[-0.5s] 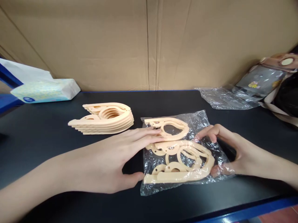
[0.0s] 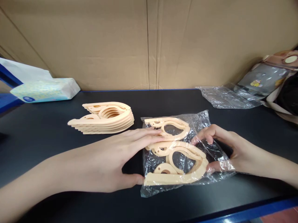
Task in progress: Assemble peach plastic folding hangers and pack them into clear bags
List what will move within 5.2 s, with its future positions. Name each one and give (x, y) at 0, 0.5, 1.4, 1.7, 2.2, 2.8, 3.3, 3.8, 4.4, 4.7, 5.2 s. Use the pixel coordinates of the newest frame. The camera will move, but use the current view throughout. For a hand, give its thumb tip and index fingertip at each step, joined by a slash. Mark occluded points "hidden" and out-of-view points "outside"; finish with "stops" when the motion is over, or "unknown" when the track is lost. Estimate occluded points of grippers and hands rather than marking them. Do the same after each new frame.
peach folding hanger: (103, 114) (103, 114) (103, 114) (103, 114) (103, 114) (105, 113) (105, 113) (138, 117) (179, 137) (181, 136) (181, 138)
left hand: (141, 174)/(168, 138) (135, 165)/(168, 138) (140, 129)/(157, 115) (122, 109)/(134, 91) (91, 102)/(91, 78) (109, 126)/(108, 98) (107, 124)/(107, 97) (143, 138)/(137, 93) (174, 159)/(174, 123) (169, 155)/(170, 123) (167, 154)/(167, 123)
right hand: (205, 168)/(213, 148) (204, 172)/(208, 151) (205, 168)/(219, 158) (207, 168)/(220, 162) (204, 158)/(207, 155) (205, 152)/(196, 147) (212, 144)/(208, 144) (213, 118)/(207, 121) (195, 131)/(199, 142) (196, 130)/(194, 140) (196, 147)/(191, 115)

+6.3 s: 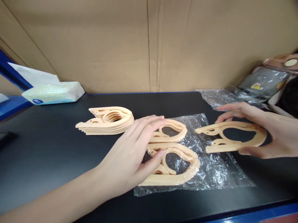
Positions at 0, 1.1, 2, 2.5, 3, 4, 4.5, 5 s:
clear plastic bag: (184, 155) (183, 155) (181, 154) (181, 154) (178, 154) (178, 153) (175, 152) (166, 147)
peach folding hanger: (170, 165) (168, 169) (167, 168) (167, 169) (166, 167) (176, 164) hidden hidden
peach folding hanger: (231, 137) (181, 143) (172, 144) (166, 144) (162, 141) (164, 137) (156, 132) (160, 134)
left hand: (162, 148)/(168, 124) (169, 157)/(170, 134) (168, 159)/(170, 133) (168, 158)/(169, 131) (166, 158)/(170, 130) (204, 192)/(202, 149) (191, 165)/(206, 157) (196, 183)/(197, 175)
right hand: (233, 145)/(217, 110) (204, 154)/(191, 112) (192, 158)/(184, 119) (190, 151)/(184, 118) (186, 147)/(183, 116) (202, 121)/(191, 104) (189, 139)/(179, 111) (174, 135)/(160, 123)

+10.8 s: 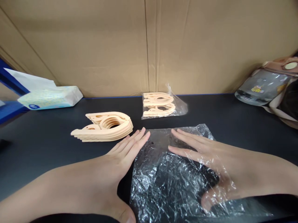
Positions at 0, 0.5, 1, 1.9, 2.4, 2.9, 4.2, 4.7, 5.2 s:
peach folding hanger: (105, 123) (105, 123) (105, 123) (105, 122) (180, 151) (179, 151) (176, 150) (179, 157) (193, 147)
right hand: (206, 206)/(171, 146) (232, 190)/(192, 147) (219, 159)/(199, 140) (208, 142)/(196, 132) (197, 154)/(193, 153) (194, 147)/(201, 155) (184, 179)/(173, 134) (184, 175)/(170, 142) (199, 168)/(181, 125)

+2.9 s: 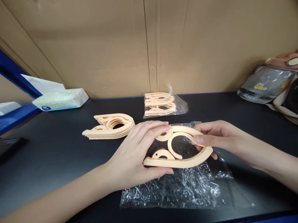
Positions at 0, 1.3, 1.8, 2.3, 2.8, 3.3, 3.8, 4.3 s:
clear plastic bag: (175, 169) (175, 169) (175, 169) (175, 169) (174, 166) (174, 165) (173, 164) (172, 164)
peach folding hanger: (177, 146) (174, 146) (177, 152) (189, 143) (222, 134) (187, 139) (179, 140) (163, 139)
left hand: (174, 173)/(171, 129) (171, 167)/(170, 130) (176, 178)/(172, 131) (172, 171)/(166, 116) (166, 157)/(164, 122) (168, 159)/(167, 125) (166, 162)/(175, 145) (166, 161)/(177, 149)
right hand: (190, 142)/(198, 151) (182, 173)/(171, 131) (182, 169)/(168, 138) (196, 162)/(179, 122) (226, 143)/(204, 115) (192, 154)/(178, 120) (196, 148)/(183, 117) (184, 141)/(177, 118)

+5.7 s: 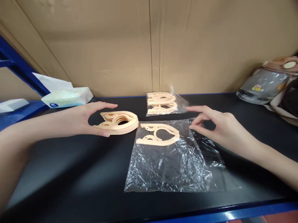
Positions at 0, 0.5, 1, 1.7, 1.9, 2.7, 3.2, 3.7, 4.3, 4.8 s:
peach folding hanger: (116, 121) (117, 118) (170, 143) (171, 137) (171, 137) (212, 124) (221, 143) (223, 143) (225, 137) (197, 149)
left hand: (115, 126)/(116, 106) (116, 121)/(116, 105) (158, 156)/(165, 125) (156, 153)/(159, 121) (155, 151)/(157, 119) (140, 147)/(157, 140) (139, 150)/(159, 150) (140, 151)/(163, 143) (130, 164)/(136, 150) (136, 170)/(134, 155)
right hand: (193, 125)/(185, 110) (193, 124)/(186, 111) (186, 141)/(194, 149) (186, 137)/(193, 147) (185, 138)/(185, 140) (213, 132)/(201, 100) (228, 148)/(205, 119) (229, 147)/(206, 118) (228, 141)/(209, 114) (205, 159)/(183, 127)

